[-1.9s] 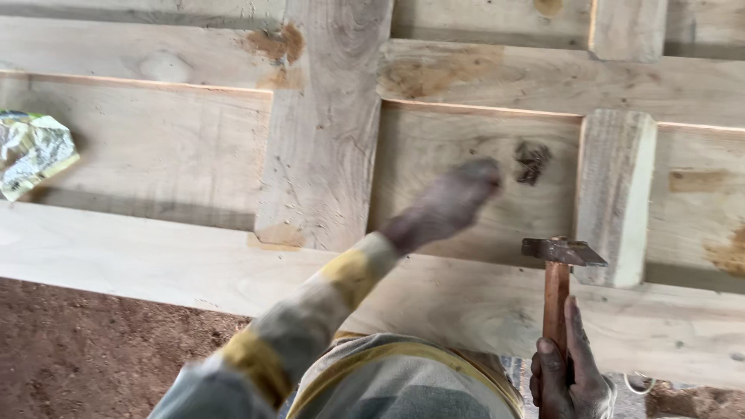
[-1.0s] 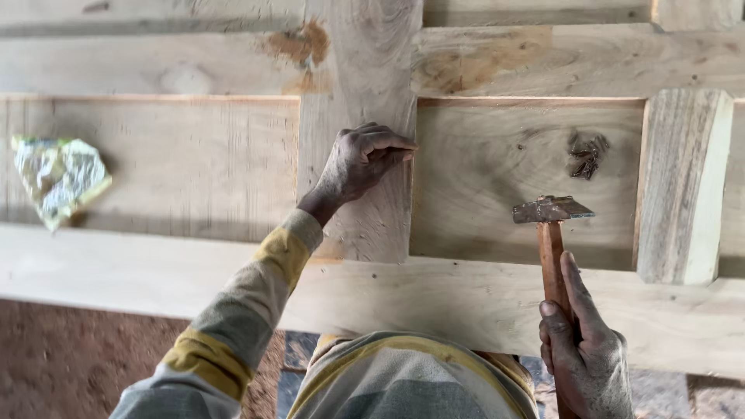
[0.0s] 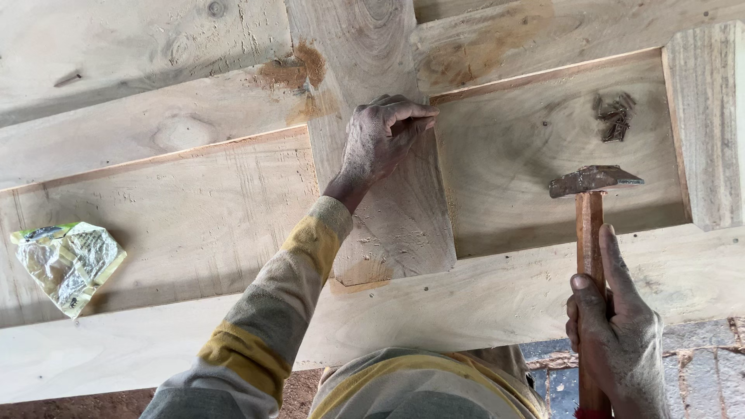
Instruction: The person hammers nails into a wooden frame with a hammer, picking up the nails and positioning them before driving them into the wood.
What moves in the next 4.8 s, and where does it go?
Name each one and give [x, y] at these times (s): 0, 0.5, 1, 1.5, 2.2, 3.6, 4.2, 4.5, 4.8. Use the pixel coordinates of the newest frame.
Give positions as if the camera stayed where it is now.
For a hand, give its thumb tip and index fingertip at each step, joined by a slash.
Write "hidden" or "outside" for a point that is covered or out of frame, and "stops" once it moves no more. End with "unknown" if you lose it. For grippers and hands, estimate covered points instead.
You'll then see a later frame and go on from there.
wooden-handled hammer: [589, 230] [540, 188] [493, 147] [522, 135] [467, 162] [504, 144] [461, 147] stops
left hand: [434, 121]/[431, 114] [436, 126]/[434, 117] [437, 128]/[431, 74] [435, 126]/[434, 71] [423, 127]/[419, 96] [397, 118]/[403, 103] [392, 111]/[401, 99] stops
right hand: [579, 281]/[607, 233] [539, 248]/[565, 192] [485, 203]/[503, 146] [513, 200]/[542, 142] [485, 206]/[502, 161] [479, 197]/[508, 150] [458, 190]/[477, 137] [466, 191]/[490, 141] [458, 200]/[477, 146]

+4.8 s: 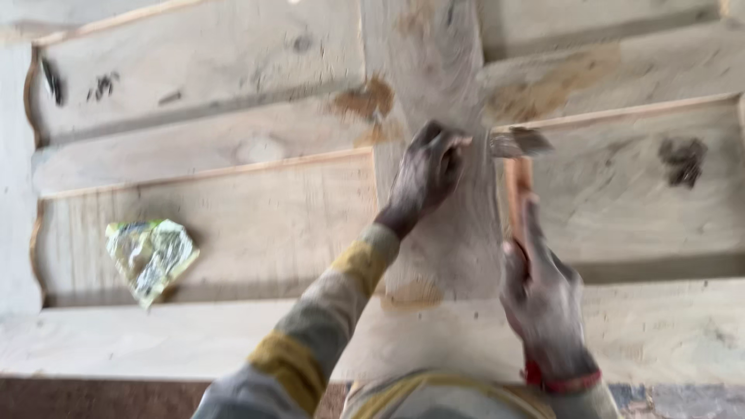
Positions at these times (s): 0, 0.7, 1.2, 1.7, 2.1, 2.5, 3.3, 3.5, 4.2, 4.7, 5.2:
wooden-handled hammer: [518, 196] [693, 292] outside outside outside outside outside outside outside outside outside
small nail: hidden hidden hidden [673, 172] [737, 179] [730, 179] [724, 178] [728, 178] [727, 178] hidden hidden
left hand: [453, 153]/[464, 141] [637, 170]/[635, 160] [675, 161]/[651, 154] [661, 179]/[662, 177] [740, 187]/[725, 177] [735, 187]/[717, 183] [720, 190]/[712, 166] [726, 201]/[700, 160] [718, 191]/[699, 159] [699, 201]/[670, 190] [704, 196]/[663, 180]
right hand: [511, 248]/[537, 199] [679, 349]/[721, 304] outside outside outside outside outside outside outside outside outside

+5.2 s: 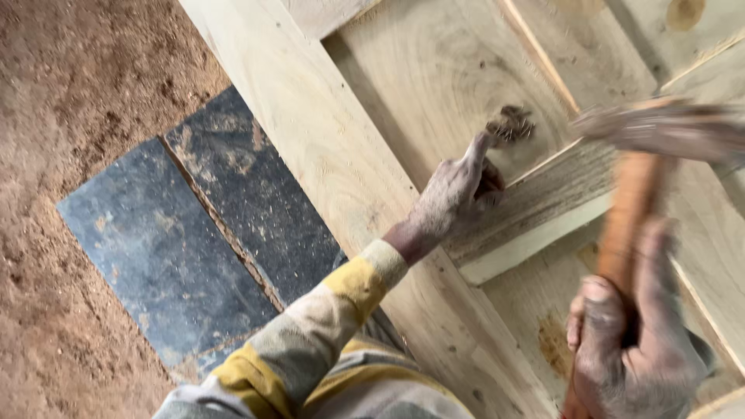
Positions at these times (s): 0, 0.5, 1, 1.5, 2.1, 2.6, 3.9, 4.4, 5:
wooden-handled hammer: [629, 212] [583, 236] [545, 229] [586, 236] [543, 227] [555, 312] outside outside [501, 417]
small nail: hidden hidden hidden hidden hidden hidden [508, 346] [503, 339] [494, 334]
left hand: [495, 186]/[491, 125] [495, 191]/[491, 128] [489, 197]/[490, 150] [490, 191]/[494, 148] [490, 185]/[497, 159] [487, 123]/[493, 111] [503, 345]/[507, 340] [490, 340]/[504, 337] [480, 333]/[536, 323]
right hand: [584, 286]/[630, 229] [584, 279]/[633, 236] [531, 269]/[564, 221] [544, 280]/[584, 240] [528, 272]/[560, 231] [522, 346]/[575, 322] outside outside outside

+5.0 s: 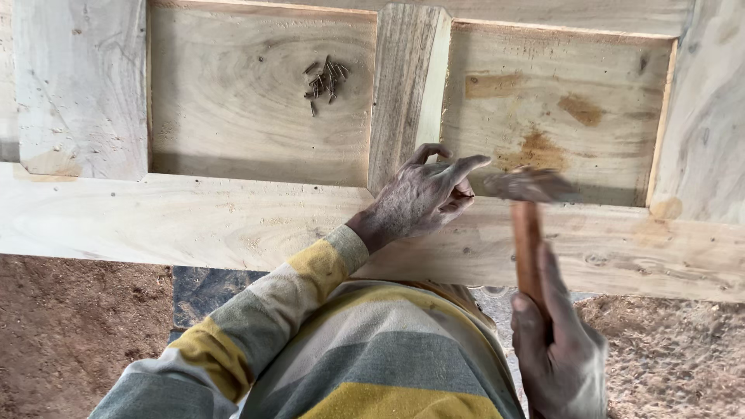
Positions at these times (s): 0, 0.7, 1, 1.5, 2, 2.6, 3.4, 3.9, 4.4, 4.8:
wooden-handled hammer: [529, 242] [499, 235] [568, 253] [523, 251] [498, 237] [506, 254] [563, 208] [567, 203] [572, 204] [573, 201]
left hand: [467, 205]/[487, 156] [448, 204]/[437, 167] [447, 202]/[436, 188] [442, 204]/[435, 190] [443, 204]/[443, 184] [443, 204]/[439, 193] [400, 255]/[417, 239] [461, 268]/[461, 251] [424, 248]/[435, 233] [428, 316]/[434, 311]
right hand: [522, 299]/[545, 255] [515, 297]/[546, 246] [530, 310]/[569, 271] [506, 292]/[528, 251] [495, 288]/[512, 244] [502, 296]/[530, 265] [577, 242]/[576, 189] [585, 237]/[578, 187] [590, 238]/[585, 188] [591, 242]/[586, 190]

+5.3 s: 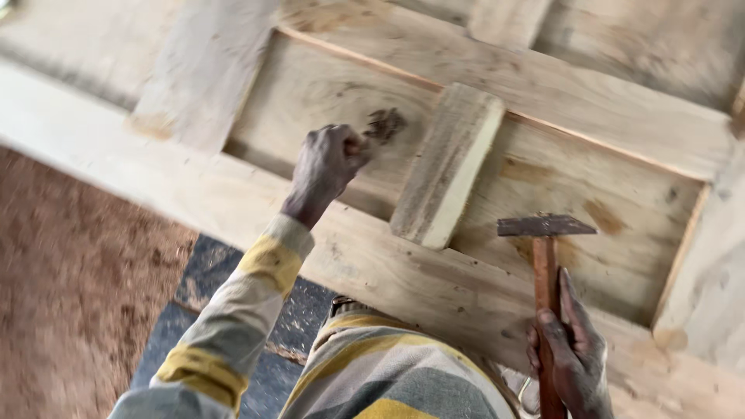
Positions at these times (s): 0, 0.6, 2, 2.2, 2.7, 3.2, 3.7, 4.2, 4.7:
wooden-handled hammer: [546, 277] [666, 387] outside outside [703, 373] [711, 374] [693, 368] [677, 377] [693, 360]
small nail: hidden hidden [657, 314] [657, 312] [646, 314] [643, 316] [641, 318] hidden hidden
left hand: [371, 150]/[355, 149] [443, 199]/[439, 192] [644, 314]/[668, 303] [634, 315]/[685, 267] [636, 312]/[677, 266] [621, 315]/[637, 270] [550, 411]/outside [503, 305]/[514, 312] [500, 310]/[510, 316]
right hand: [547, 313]/[565, 272] outside/[687, 400] outside outside outside/[728, 398] outside/[723, 384] outside/[721, 393] outside/[702, 395] outside/[707, 400]

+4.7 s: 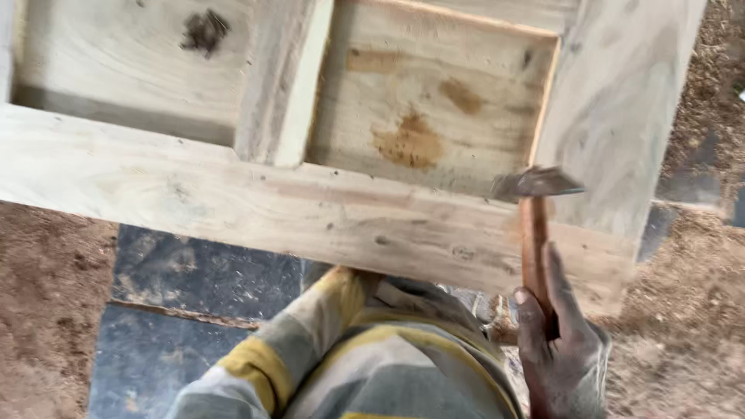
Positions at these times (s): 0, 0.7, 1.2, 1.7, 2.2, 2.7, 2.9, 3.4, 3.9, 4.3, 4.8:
wooden-handled hammer: [534, 235] [509, 247] [507, 258] [527, 227] [466, 184] [464, 176] [500, 159] [604, 164] [609, 160] [610, 157] [610, 73]
small nail: hidden hidden hidden hidden hidden hidden hidden [550, 21] [565, 29] [564, 34] [555, 28]
left hand: [392, 236]/[403, 240] [384, 244]/[394, 246] [383, 246]/[393, 247] [325, 293]/[330, 297] [215, 73]/[205, 59] [200, 60]/[194, 58] [203, 46]/[197, 44] [552, 26]/[555, 14] [558, 30]/[563, 22] [561, 35]/[568, 23] [550, 38]/outside
right hand: [524, 302]/[549, 270] [526, 309]/[530, 276] [502, 309]/[526, 266] [516, 279]/[548, 241] [462, 247]/[486, 201] [457, 227]/[484, 186] [483, 223]/[518, 179] [602, 209]/[619, 166] [624, 202]/[615, 163] [617, 199]/[618, 157] [604, 130]/[633, 78]

